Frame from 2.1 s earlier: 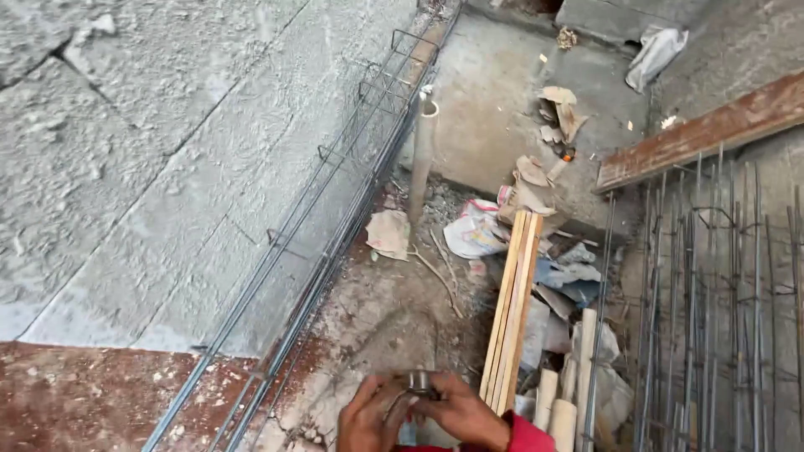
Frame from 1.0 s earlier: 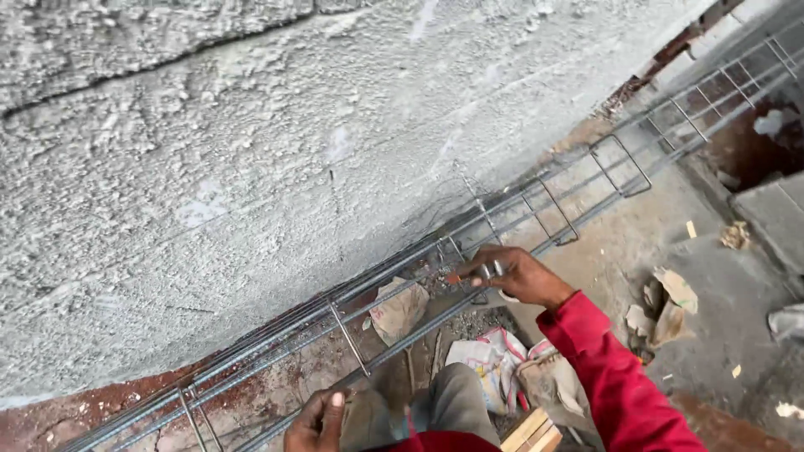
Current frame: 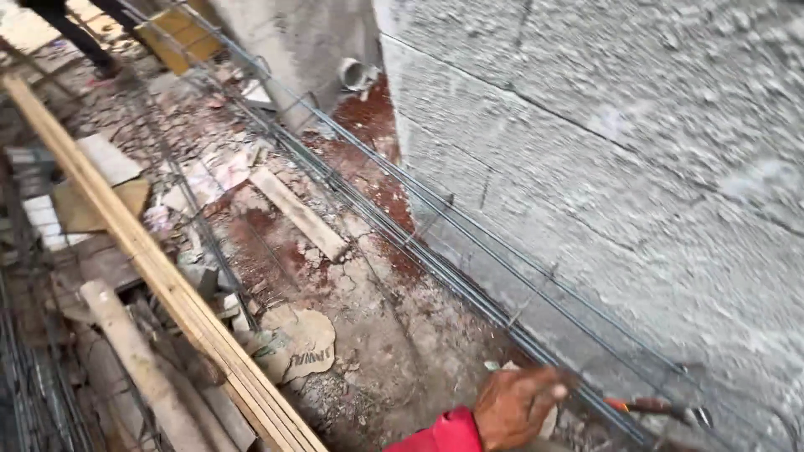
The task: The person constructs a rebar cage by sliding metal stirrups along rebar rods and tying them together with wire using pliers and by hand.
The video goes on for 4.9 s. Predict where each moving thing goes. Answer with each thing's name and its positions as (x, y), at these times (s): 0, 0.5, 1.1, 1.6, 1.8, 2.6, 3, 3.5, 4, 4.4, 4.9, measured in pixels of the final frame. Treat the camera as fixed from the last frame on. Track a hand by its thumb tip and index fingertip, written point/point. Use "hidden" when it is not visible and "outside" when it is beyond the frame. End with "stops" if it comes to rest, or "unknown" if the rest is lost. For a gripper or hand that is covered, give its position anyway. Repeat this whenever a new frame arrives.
thin tie wire: hidden hidden hidden (559, 438) outside hidden hidden hidden outside outside outside
left hand: (559, 401)/(568, 388) (510, 416)/(516, 413) (531, 432)/(531, 427) (529, 438)/(532, 433) outside/(537, 449) outside outside outside outside outside outside
right hand: (670, 432)/(671, 421) outside outside outside/(627, 443) outside outside outside outside outside outside outside

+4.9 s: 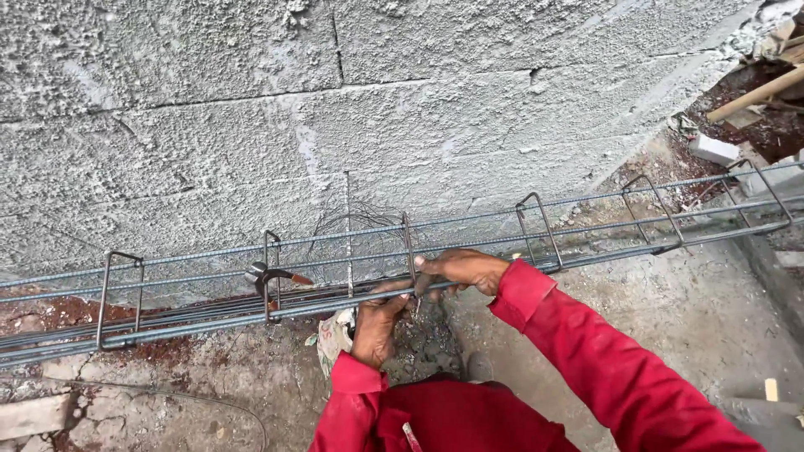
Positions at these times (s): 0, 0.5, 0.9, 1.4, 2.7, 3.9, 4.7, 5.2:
thin tie wire: (417, 286) (418, 296) (417, 298) (424, 298) (420, 280) (421, 302) (434, 263) (447, 340)
left hand: (407, 296)/(407, 284) (408, 296)/(410, 284) (407, 289)/(408, 290) (419, 292)/(414, 287) (415, 294)/(411, 290) (410, 320)/(411, 304) (451, 234)/(451, 219) outside
right hand: (415, 271)/(419, 292) (426, 304)/(431, 301) (427, 313)/(435, 304) (443, 318)/(443, 311) (420, 278)/(419, 278) (433, 290)/(433, 287) (424, 311)/(418, 300) (457, 297)/(461, 299)

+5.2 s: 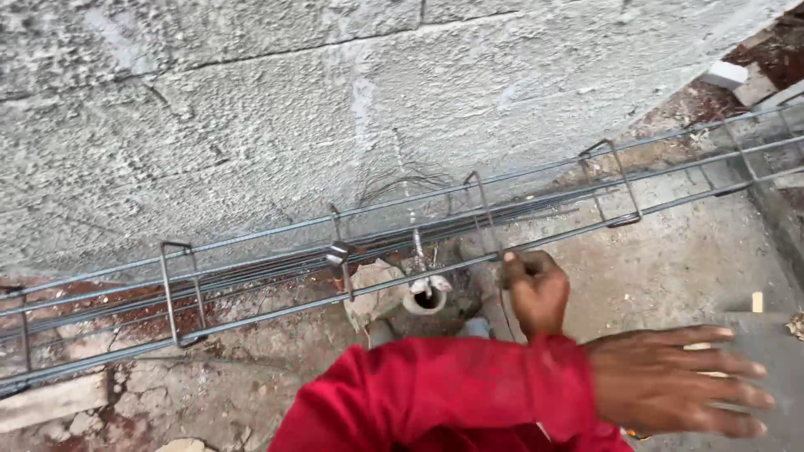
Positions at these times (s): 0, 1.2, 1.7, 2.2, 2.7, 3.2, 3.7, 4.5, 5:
orange-handled pliers: (350, 256) (442, 311) (531, 342) (543, 338) (547, 362) (539, 348) (546, 356) (557, 341) (573, 351)
thin tie wire: (504, 301) hidden (496, 294) (505, 353) hidden hidden hidden hidden hidden
left hand: (677, 408)/(738, 417) (433, 304)/(451, 293) (472, 326)/(500, 310) (473, 327)/(501, 309) (550, 347)/(580, 349) (549, 349)/(536, 348) (559, 355)/(577, 351) (578, 342)/(583, 335) (590, 383)/(582, 362)
right hand: (510, 259)/(512, 260) (445, 357)/(436, 314) (537, 390)/(542, 338) (540, 357)/(536, 338) (564, 378)/(546, 375) (522, 384)/(533, 383) (548, 400)/(553, 395) (560, 388)/(590, 356) (566, 405)/(578, 400)

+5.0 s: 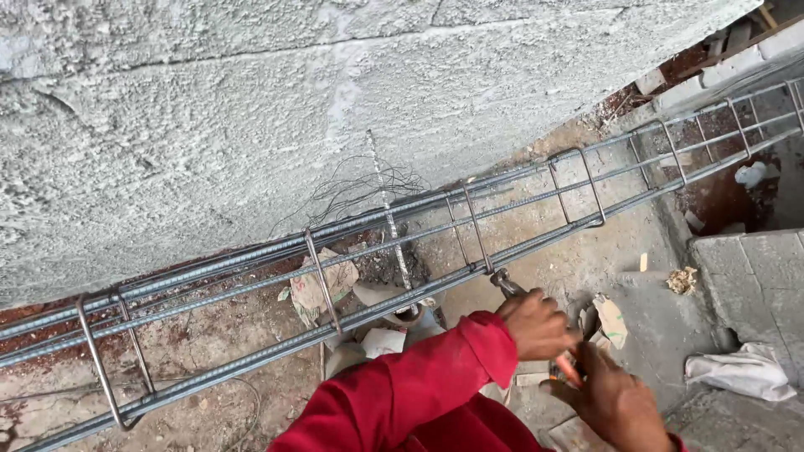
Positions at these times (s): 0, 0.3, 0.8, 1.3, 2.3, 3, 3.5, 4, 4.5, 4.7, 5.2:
orange-handled pliers: (543, 329) (512, 322) (525, 308) (426, 282) (452, 248) (443, 256) stops
thin tie wire: hidden hidden hidden hidden hidden (352, 257) (361, 211) (356, 191) (353, 179) (363, 196) (358, 199)
long rebar rod: (383, 245) (383, 245) (383, 245) (383, 245) (309, 251) (276, 235) (273, 233) (271, 224) (273, 226) stops
left hand: (561, 357)/(551, 338) (529, 338)/(542, 331) (514, 342)/(523, 311) (442, 353)/(440, 344) (318, 244)/(319, 241) (330, 268)/(339, 256) (330, 222)/(345, 214) (354, 204)/(353, 197) (352, 206)/(357, 202) (361, 209)/(362, 205) (366, 213)/(358, 203)
right hand: (541, 380)/(549, 373) (529, 372)/(521, 370) (537, 339)/(522, 341) (454, 318)/(439, 319) (478, 277)/(468, 235) (382, 207)/(379, 196) (381, 198)/(369, 184) (354, 176)/(355, 172) (356, 161)/(356, 160) (372, 184)/(366, 184) (364, 181)/(364, 193)

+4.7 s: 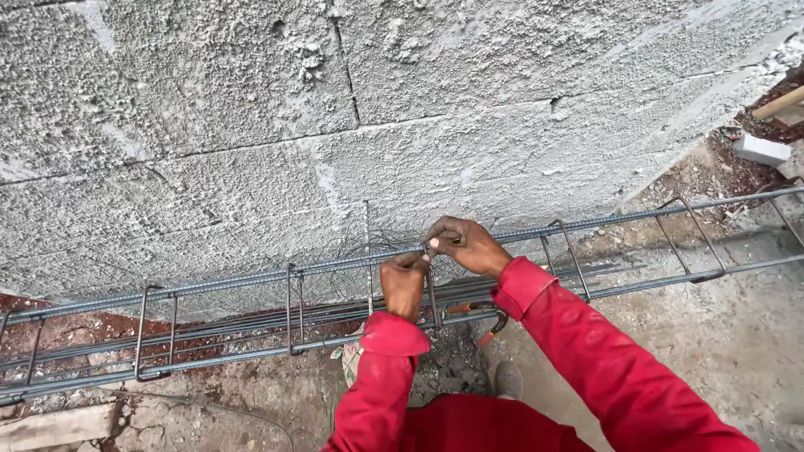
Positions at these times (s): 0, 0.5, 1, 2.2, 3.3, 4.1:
thin tie wire: (426, 250) (423, 252) (423, 244) (432, 260) (353, 160) (362, 256)
long rebar rod: (352, 262) (351, 264) (353, 259) (349, 270) (386, 259) (364, 268)
left hand: (423, 261)/(426, 258) (426, 264)/(422, 256) (428, 257)/(431, 251) (427, 257)/(425, 264) (429, 224)/(422, 213) (335, 262)/(336, 259)
right hand: (432, 241)/(430, 241) (431, 238)/(430, 248) (433, 228)/(436, 234) (441, 258)/(448, 253) (440, 247)/(435, 243) (441, 261)/(445, 249)

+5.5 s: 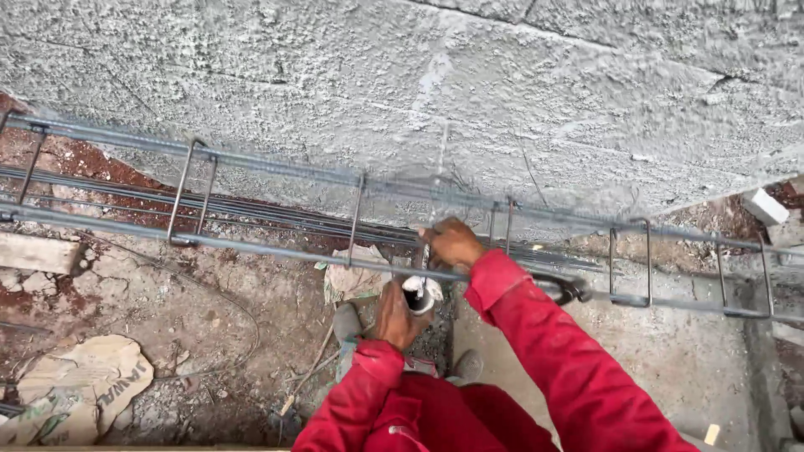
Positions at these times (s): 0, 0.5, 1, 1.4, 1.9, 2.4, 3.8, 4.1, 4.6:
orange-handled pliers: (555, 288) (555, 288) (555, 288) (555, 288) (555, 288) (555, 288) (589, 383) (593, 283) (629, 219)
thin tie wire: (533, 176) (533, 176) (533, 176) (533, 176) (533, 176) (533, 176) (696, 134) (668, 114) (533, 201)
left hand: (430, 309)/(407, 280) (418, 330)/(405, 279) (426, 324)/(416, 283) (424, 325)/(415, 282) (429, 324)/(417, 281) (430, 379)/(434, 358) (654, 124)/(647, 125) (597, 153)/(616, 77) (522, 196)/(518, 191)
right hand: (424, 232)/(426, 248) (429, 240)/(434, 258) (430, 233)/(439, 251) (432, 229)/(439, 247) (424, 237)/(436, 256) (586, 261)/(579, 249) (578, 396)/(561, 374) (603, 315)/(596, 301) (635, 246)/(610, 199)

